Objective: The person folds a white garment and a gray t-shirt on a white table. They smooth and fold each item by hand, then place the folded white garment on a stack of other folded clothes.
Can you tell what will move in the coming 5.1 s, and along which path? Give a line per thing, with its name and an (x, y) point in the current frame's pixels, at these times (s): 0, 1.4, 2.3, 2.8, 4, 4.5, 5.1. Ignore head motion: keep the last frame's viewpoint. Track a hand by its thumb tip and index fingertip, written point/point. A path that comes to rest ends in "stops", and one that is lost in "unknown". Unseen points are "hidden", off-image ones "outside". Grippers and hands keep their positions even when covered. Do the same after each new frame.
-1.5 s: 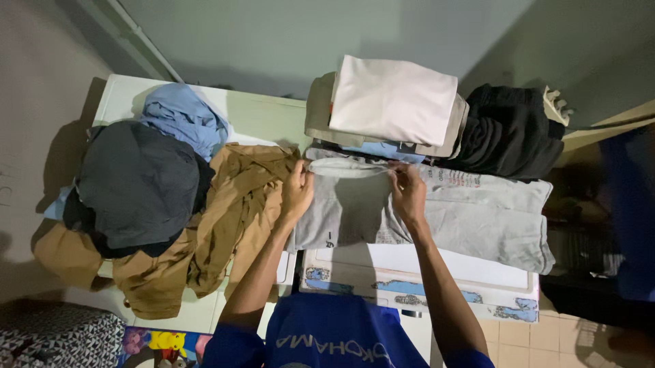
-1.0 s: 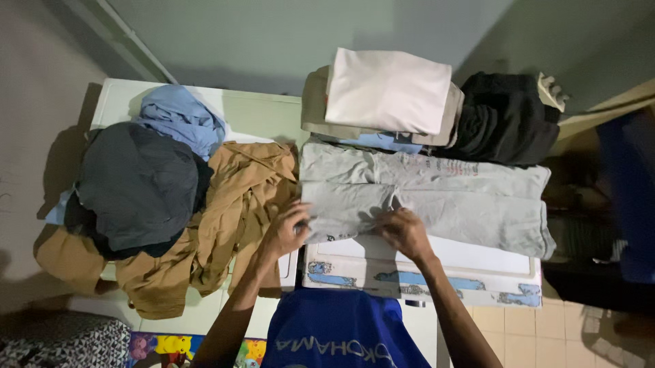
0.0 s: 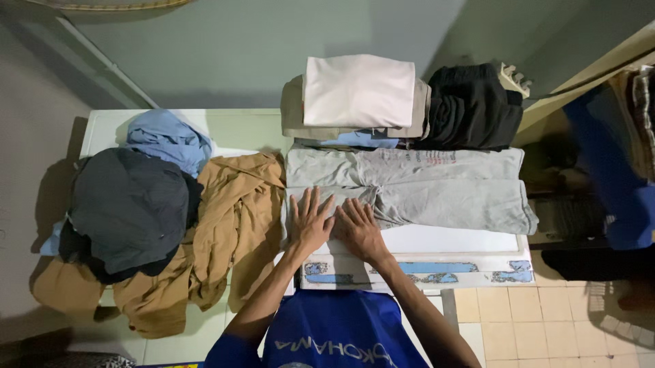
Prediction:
gray t-shirt: (407, 191) (424, 188) (431, 185) (421, 185) (425, 188) (418, 193) (418, 197)
left hand: (332, 219)/(332, 195) (422, 202)/(423, 191) (440, 180)/(438, 156) (429, 183)/(429, 159) (547, 230)/(556, 220) (468, 231)/(466, 214) (474, 213)/(470, 193)
right hand: (339, 231)/(340, 207) (485, 214)/(487, 201) (488, 186)/(496, 160) (466, 191)/(474, 165) (547, 165)/(549, 160) (495, 180)/(495, 167) (486, 231)/(491, 204)

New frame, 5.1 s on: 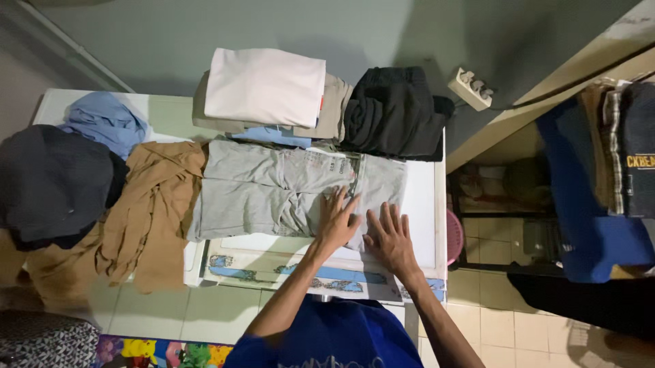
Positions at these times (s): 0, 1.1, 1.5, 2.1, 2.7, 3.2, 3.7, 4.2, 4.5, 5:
left hand: (360, 218)/(358, 198) (360, 191)/(360, 169) (383, 178)/(379, 174) (384, 171)/(379, 167) (375, 173)/(369, 168) (375, 171)/(372, 169) (375, 227)/(379, 210) (360, 261)/(370, 238) (364, 259)/(372, 231) (358, 247)/(359, 221)
right hand: (366, 238)/(371, 211) (400, 212)/(407, 196) (400, 185)/(407, 175) (405, 178)/(411, 168) (411, 179)/(417, 177) (415, 170)/(419, 170) (403, 200)/(416, 173) (386, 245)/(391, 219) (384, 247)/(389, 222) (382, 252)/(388, 231)

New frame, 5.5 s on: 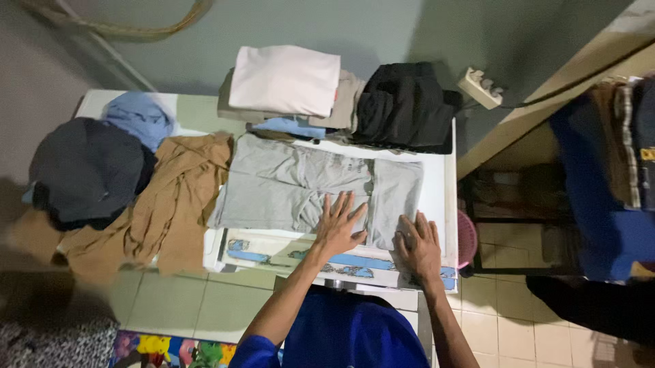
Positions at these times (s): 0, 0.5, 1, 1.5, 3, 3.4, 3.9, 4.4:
left hand: (365, 234)/(365, 203) (364, 226)/(364, 204) (353, 200)/(357, 195) (392, 217)/(395, 209) (359, 235)/(365, 225) (361, 229)/(361, 220) (353, 227)/(356, 200) (371, 170)/(373, 153)
right hand: (398, 236)/(404, 216) (396, 235)/(404, 219) (398, 235)/(406, 219) (418, 202)/(428, 192) (374, 166)/(379, 150) (386, 173)/(390, 161) (387, 177)/(400, 158) (388, 172)/(396, 161)

